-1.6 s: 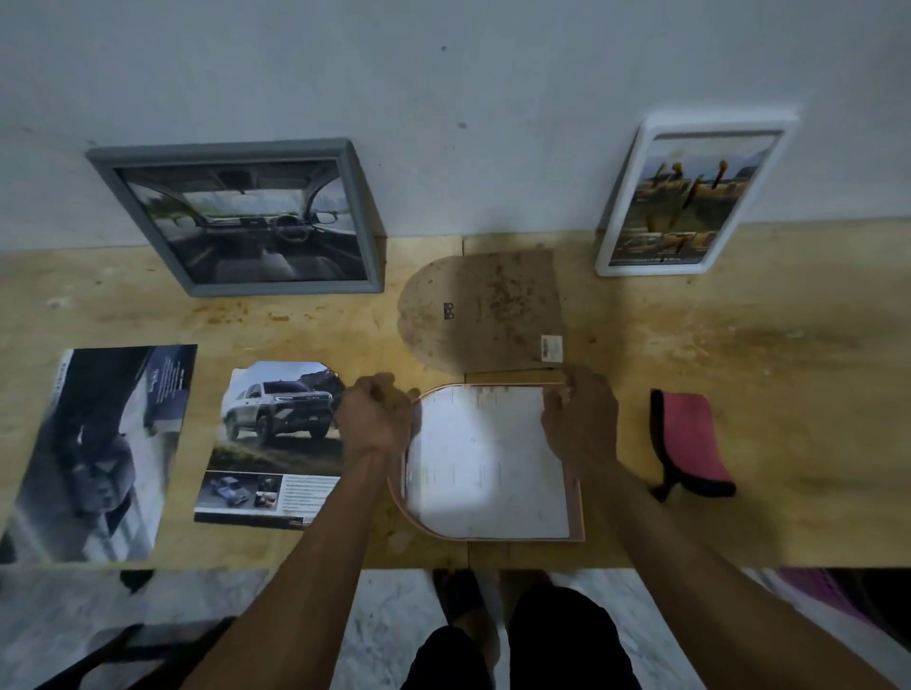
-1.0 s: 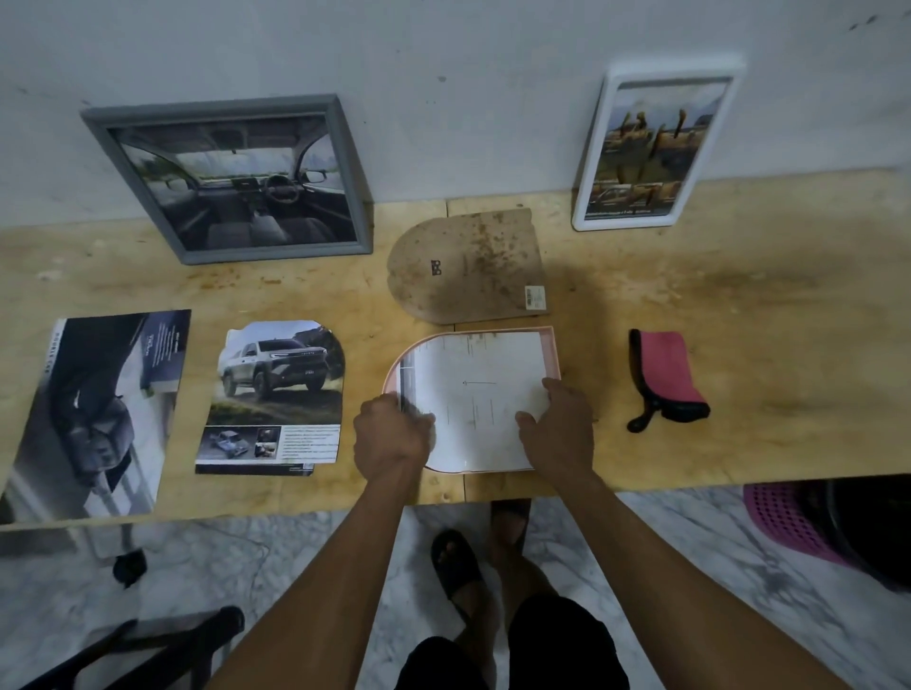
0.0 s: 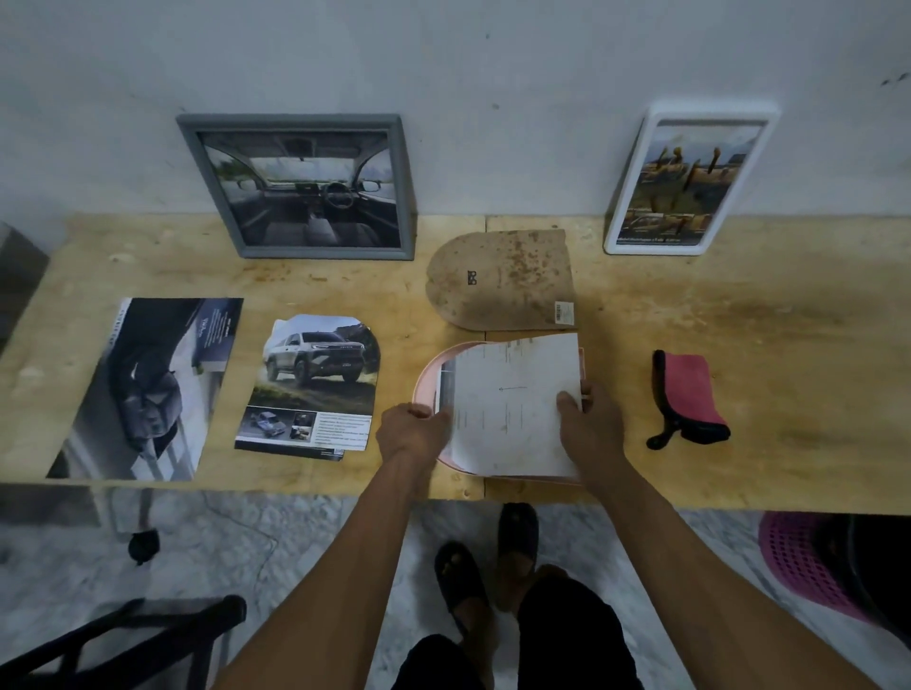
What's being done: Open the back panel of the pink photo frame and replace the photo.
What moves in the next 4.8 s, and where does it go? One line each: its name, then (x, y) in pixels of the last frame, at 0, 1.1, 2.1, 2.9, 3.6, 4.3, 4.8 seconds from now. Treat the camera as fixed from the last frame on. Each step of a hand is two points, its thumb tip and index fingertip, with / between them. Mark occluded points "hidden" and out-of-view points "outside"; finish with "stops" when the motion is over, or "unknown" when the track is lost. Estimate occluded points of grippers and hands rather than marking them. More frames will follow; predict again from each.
white arched paper insert: (510, 405) (533, 389) (252, 368) (148, 388) stops
arched white truck photo: (312, 383) (312, 383) (312, 383) (312, 383) (314, 380) (297, 378) (286, 353)
left hand: (446, 412)/(437, 420) (449, 388)/(439, 405) (192, 383)/(171, 383) (100, 381)/(82, 376) (260, 387)/(253, 384) (245, 391)/(243, 387) (268, 394)/(269, 381)
right hand: (568, 391)/(571, 386) (595, 395)/(593, 378) (307, 342)/(303, 342) (194, 387)/(191, 381) (336, 394)/(370, 381) (343, 364)/(347, 361) (335, 376)/(385, 371)

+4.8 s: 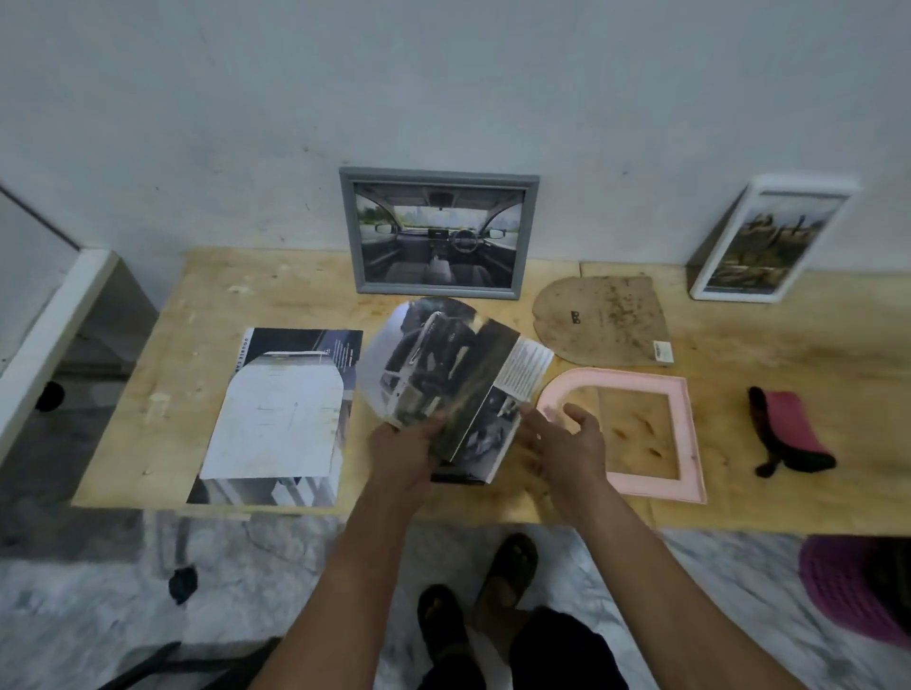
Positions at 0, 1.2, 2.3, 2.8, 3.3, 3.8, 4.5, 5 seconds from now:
arched white truck photo: (453, 384) (672, 373) (646, 431) (614, 435) (613, 440) (609, 443) (615, 445) (613, 456)
left hand: (446, 422)/(437, 410) (610, 397)/(612, 393) (590, 426)/(576, 415) (575, 427)/(540, 399) (583, 444)/(546, 413) (583, 443)/(546, 411) (588, 379)/(550, 387) (570, 327)/(535, 327)
right hand: (523, 407)/(554, 403) (730, 378)/(727, 371) (712, 421)/(720, 409) (679, 425)/(691, 416) (676, 437)/(687, 422) (675, 433)/(695, 429) (689, 383)/(705, 385) (673, 338)/(681, 332)

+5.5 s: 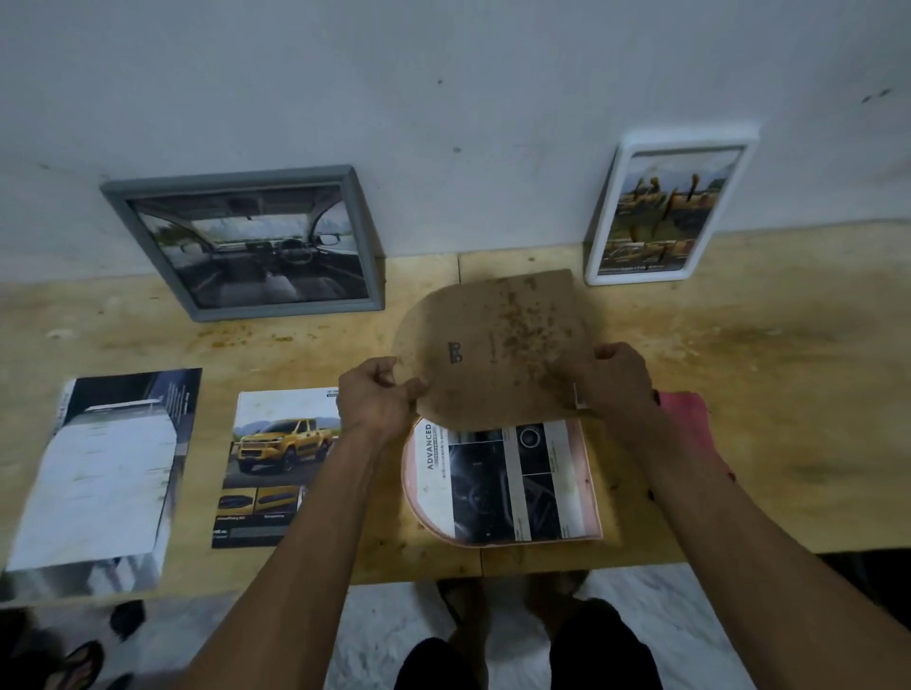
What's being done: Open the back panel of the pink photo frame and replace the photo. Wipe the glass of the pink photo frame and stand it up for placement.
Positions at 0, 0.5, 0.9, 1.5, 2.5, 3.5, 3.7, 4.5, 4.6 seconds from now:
pink arched photo frame: (503, 481) (498, 470) (498, 468) (494, 462) (500, 461) (500, 461) (498, 464) (526, 376) (529, 386)
arched white truck photo: (501, 481) (501, 481) (501, 481) hidden hidden hidden hidden (522, 378) (528, 383)
brown arched backing panel: (497, 350) (555, 450) (559, 471) (511, 464) (504, 461) (501, 465) (500, 465) hidden hidden
left hand: (427, 382)/(407, 369) (437, 473)/(402, 463) (418, 482)/(405, 460) (428, 470)/(416, 461) (491, 509)/(442, 426) (472, 492)/(407, 456) (452, 471)/(404, 458) (398, 356)/(396, 361) (424, 404)/(409, 394)
right hand: (551, 359)/(579, 354) (602, 466)/(640, 424) (602, 490)/(645, 449) (546, 482)/(586, 448) (545, 496)/(547, 426) (537, 543)/(544, 451) (550, 547)/(545, 455) (623, 398)/(603, 386) (637, 405)/(614, 396)

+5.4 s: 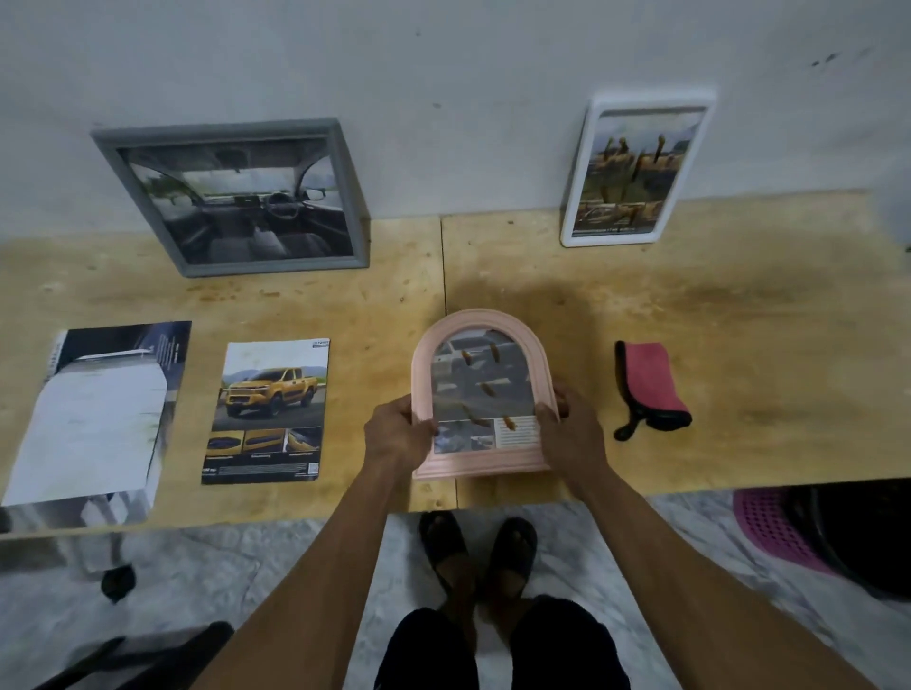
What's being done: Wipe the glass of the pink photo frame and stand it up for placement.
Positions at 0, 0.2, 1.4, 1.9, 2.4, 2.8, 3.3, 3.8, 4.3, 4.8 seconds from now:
pink cloth with black trim: (651, 386) (651, 386) (528, 341) (504, 344) (453, 391) (464, 436) (472, 345) (485, 437) (500, 418) (514, 361)
left hand: (434, 419)/(424, 401) (441, 426)/(430, 409) (434, 381)/(423, 358) stops
right hand: (542, 403)/(541, 380) (543, 413)/(544, 390) (528, 345)/(538, 319) (498, 359)/(508, 337) (452, 409)/(449, 389) (465, 421)/(469, 430) (469, 361)/(483, 348) (479, 435)/(481, 433) (501, 431)/(493, 414) (512, 340)/(519, 353)

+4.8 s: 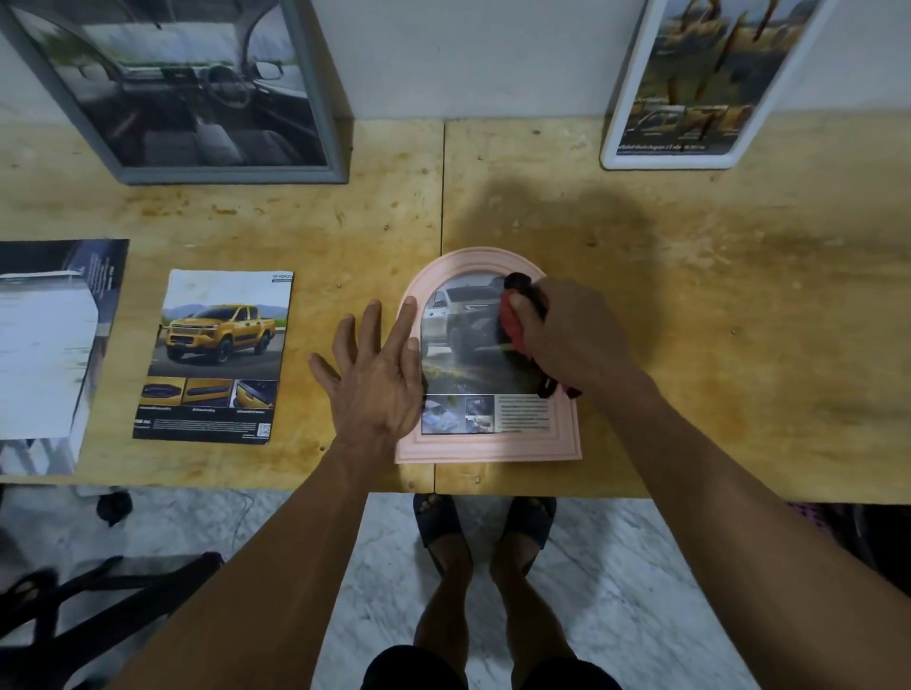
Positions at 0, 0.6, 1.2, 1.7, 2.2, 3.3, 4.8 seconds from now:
pink arched photo frame: (484, 354) (484, 354) (484, 354) (484, 354) (484, 354) (483, 357) (466, 58)
arched white truck photo: (481, 353) (481, 353) (481, 353) (481, 353) (481, 353) (485, 357) (466, 59)
pink cloth with black trim: (520, 317) (498, 330) (442, 401) (465, 407) (561, 404) (673, 384) (673, 384)
left hand: (409, 339)/(405, 300) (407, 339)/(404, 299) (406, 341)/(406, 301) (408, 341)/(405, 301) (411, 341)/(408, 301) (406, 374)/(400, 367) (403, 109)/(378, 76)
right hand: (518, 290)/(528, 307) (490, 336)/(499, 327) (440, 414)/(442, 404) (460, 413)/(465, 402) (557, 395)/(556, 400) (568, 391)/(558, 380) (541, 109)/(560, 79)

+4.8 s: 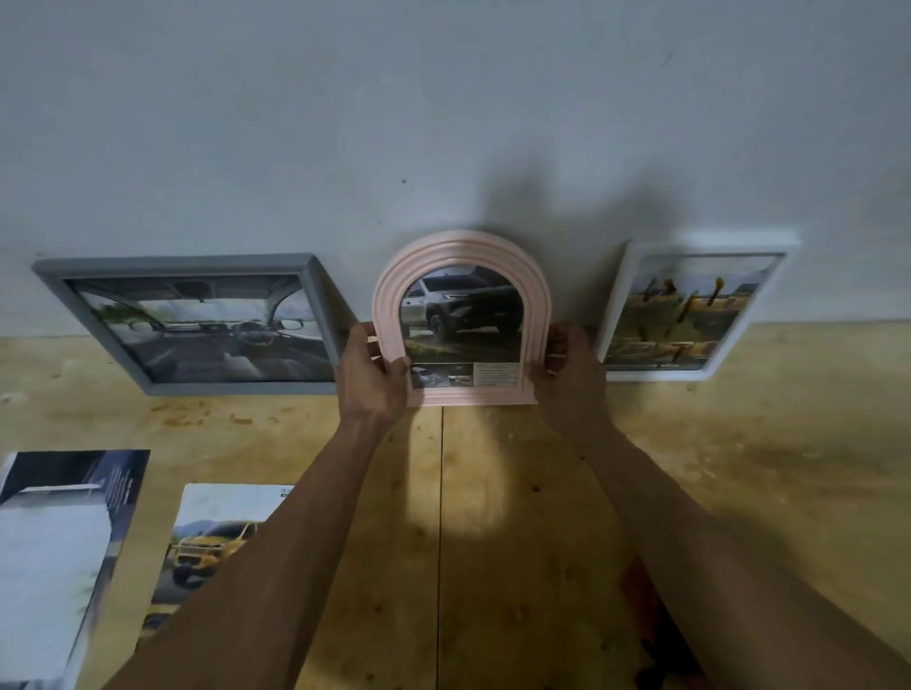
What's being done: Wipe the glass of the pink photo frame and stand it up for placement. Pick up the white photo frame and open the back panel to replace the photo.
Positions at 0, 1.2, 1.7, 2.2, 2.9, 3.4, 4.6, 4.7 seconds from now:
white rectangular photo frame: (689, 309) (689, 309) (689, 309) (678, 328) (554, 517) (468, 646) (456, 614) (456, 613)
left hand: (407, 361)/(386, 334) (476, 488)/(462, 453) (621, 358)/(591, 334) (626, 313)/(623, 310) (396, 508)/(423, 519) (358, 676)/(354, 643) (409, 618)/(380, 577) (409, 618)/(381, 574)
right hand: (528, 360)/(543, 336) (625, 489)/(629, 460) (798, 383)/(796, 354) (789, 318)/(770, 307) (674, 605)/(651, 579) outside (507, 679)/(543, 605) (509, 677)/(547, 604)

